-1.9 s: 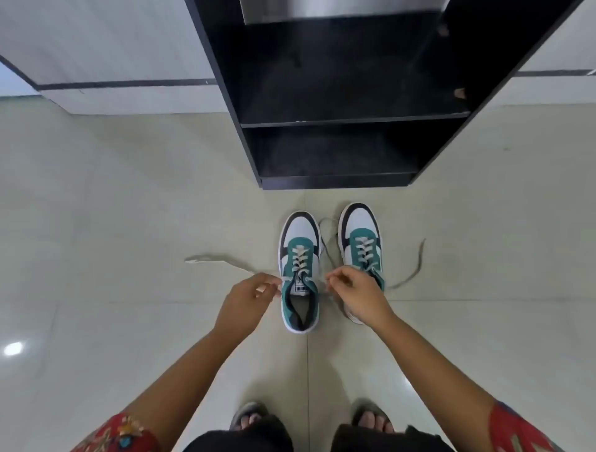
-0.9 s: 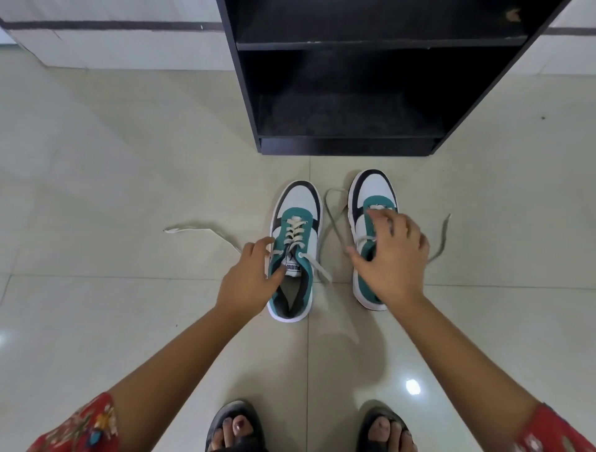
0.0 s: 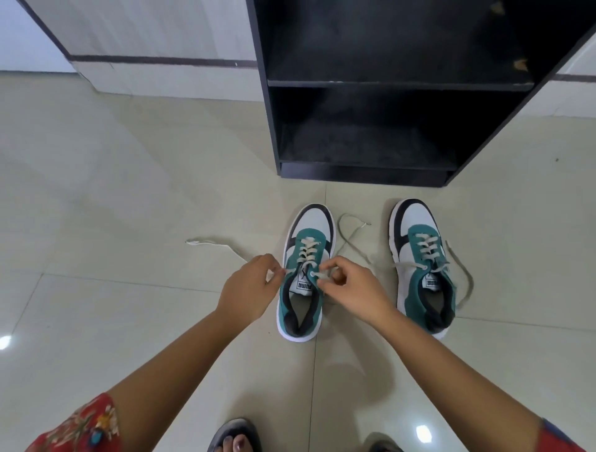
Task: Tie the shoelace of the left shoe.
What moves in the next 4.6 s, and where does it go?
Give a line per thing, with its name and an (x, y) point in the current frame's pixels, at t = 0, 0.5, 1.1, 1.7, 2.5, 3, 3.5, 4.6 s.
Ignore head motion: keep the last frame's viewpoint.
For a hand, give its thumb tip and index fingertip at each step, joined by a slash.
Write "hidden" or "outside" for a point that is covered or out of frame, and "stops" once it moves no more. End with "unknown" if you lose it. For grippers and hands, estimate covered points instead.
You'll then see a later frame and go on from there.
white and teal laced sneaker: (305, 272) (305, 272) (309, 274) (310, 274) (310, 276) (311, 276) (311, 277) (313, 282)
left hand: (283, 266)/(280, 271) (280, 256)/(283, 261) (262, 262)/(257, 270) (297, 265)/(301, 262) (287, 259)/(294, 263) (299, 249)/(295, 257) (303, 269)/(299, 280) (296, 250)/(309, 256)
right hand: (319, 280)/(319, 271) (324, 270)/(331, 279) (350, 273)/(358, 285) (322, 273)/(319, 274) (331, 262)/(321, 264) (315, 279)/(318, 279) (310, 289)/(304, 265) (321, 276)/(318, 253)

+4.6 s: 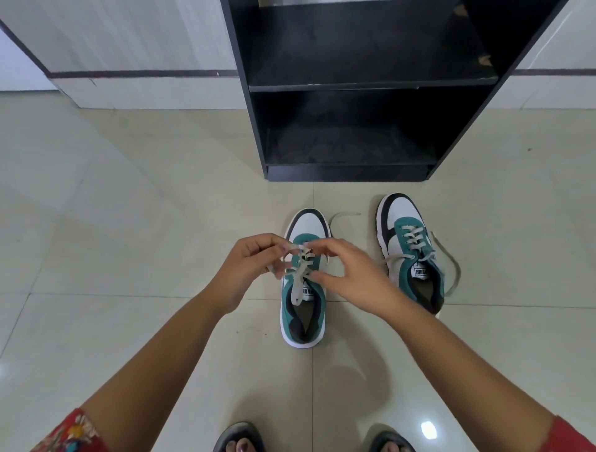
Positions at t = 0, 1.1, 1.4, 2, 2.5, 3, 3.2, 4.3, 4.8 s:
left hand: (286, 247)/(299, 252) (281, 257)/(291, 263) (263, 262)/(271, 267) (276, 265)/(281, 268) (275, 273)/(279, 279) (280, 276)/(288, 287) (280, 272)/(287, 282) (297, 259)/(305, 261) (308, 260)/(307, 263)
right hand: (312, 271)/(308, 249) (327, 284)/(310, 259) (368, 274)/(368, 280) (333, 280)/(333, 287) (344, 289)/(344, 294) (325, 287)/(332, 299) (318, 283)/(320, 297) (320, 257)/(318, 249) (310, 264)/(310, 255)

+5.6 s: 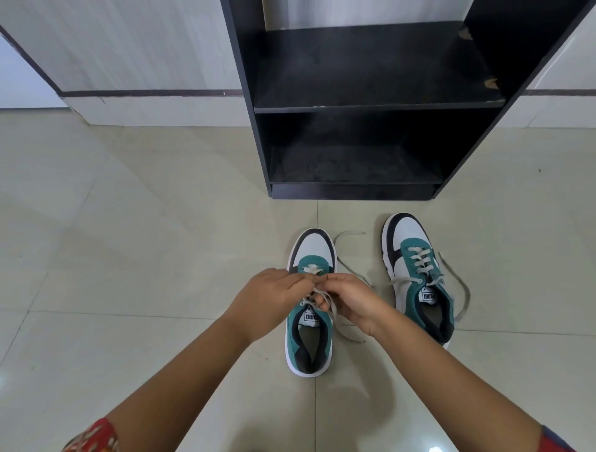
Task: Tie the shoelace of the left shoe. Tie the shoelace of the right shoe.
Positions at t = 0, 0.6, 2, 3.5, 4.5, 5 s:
white and teal laced sneaker: (310, 302) (311, 303) (309, 306) (277, 280) stops
white and teal laced sneaker: (419, 280) (419, 280) (419, 280) (415, 285) (380, 305) (378, 306)
left hand: (299, 295)/(309, 289) (310, 289)/(301, 290) (265, 297)/(264, 301) (352, 312)/(361, 300) (362, 300)/(361, 297) (365, 295)/(361, 297)
right hand: (314, 283)/(306, 286) (314, 291)/(329, 310) (358, 301)/(366, 309) (427, 313)/(434, 287) (394, 306)/(389, 304) (392, 307)/(387, 308)

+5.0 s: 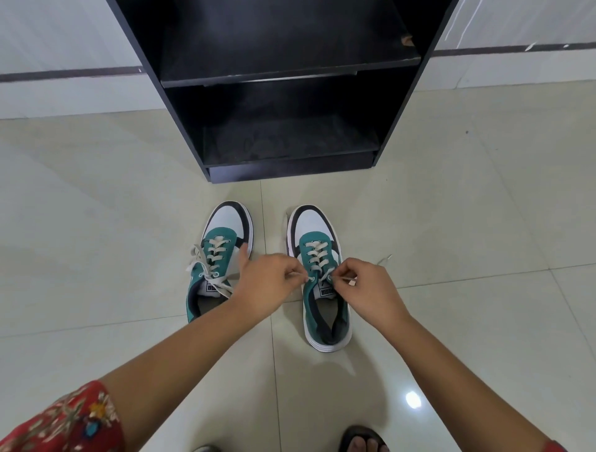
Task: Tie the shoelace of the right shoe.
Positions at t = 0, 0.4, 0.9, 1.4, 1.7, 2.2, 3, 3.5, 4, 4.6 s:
left hand: (308, 269)/(305, 271) (282, 272)/(279, 279) (272, 277)/(266, 284) (309, 277)/(306, 275) (295, 275)/(296, 275) (297, 276)/(300, 271) (312, 275)/(322, 241) (274, 247)/(274, 248) (308, 283)/(307, 274) (317, 278)/(317, 255)
right hand: (336, 276)/(331, 278) (359, 276)/(362, 279) (358, 281)/(362, 284) (339, 276)/(343, 283) (354, 281)/(347, 293) (342, 277)/(340, 279) (309, 271)/(305, 286) (338, 251)/(326, 261) (332, 251)/(321, 259) (322, 255)/(314, 257)

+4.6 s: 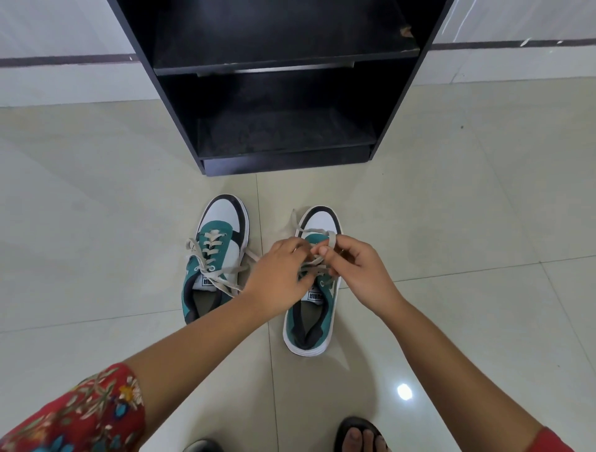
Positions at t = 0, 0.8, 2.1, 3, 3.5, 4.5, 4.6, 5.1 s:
left hand: (314, 271)/(314, 249) (309, 273)/(308, 270) (311, 264)/(310, 278) (312, 267)/(308, 281) (285, 264)/(291, 270) (286, 281)/(282, 291) (290, 281)/(284, 291) (292, 283)/(293, 278)
right hand: (320, 247)/(312, 250) (331, 244)/(324, 245) (329, 274)/(336, 266) (321, 286)/(324, 285) (339, 277)/(346, 295) (335, 288)/(339, 294) stops

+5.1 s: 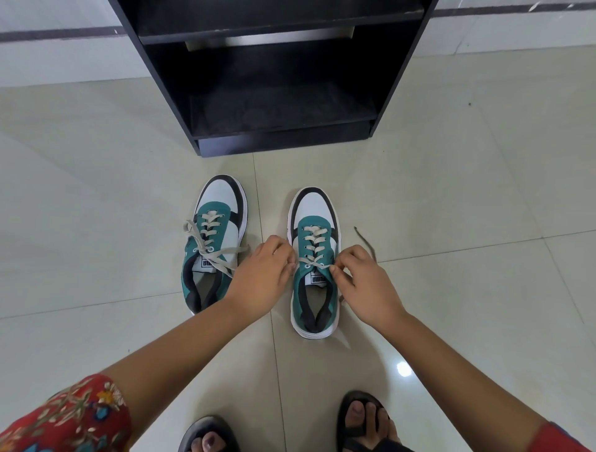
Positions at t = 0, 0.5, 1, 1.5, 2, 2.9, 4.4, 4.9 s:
left hand: (293, 262)/(293, 258) (290, 261)/(288, 264) (302, 238)/(317, 252) (314, 254)/(317, 240) (309, 245)/(312, 246) (304, 258)/(305, 256) (286, 239)/(291, 246) (278, 244)/(269, 249)
right hand: (332, 265)/(338, 273) (337, 268)/(339, 277) (337, 244)/(331, 255) (324, 253)/(333, 241) (322, 250)/(321, 252) (319, 247)/(317, 246) (347, 254)/(346, 261) (354, 264)/(357, 272)

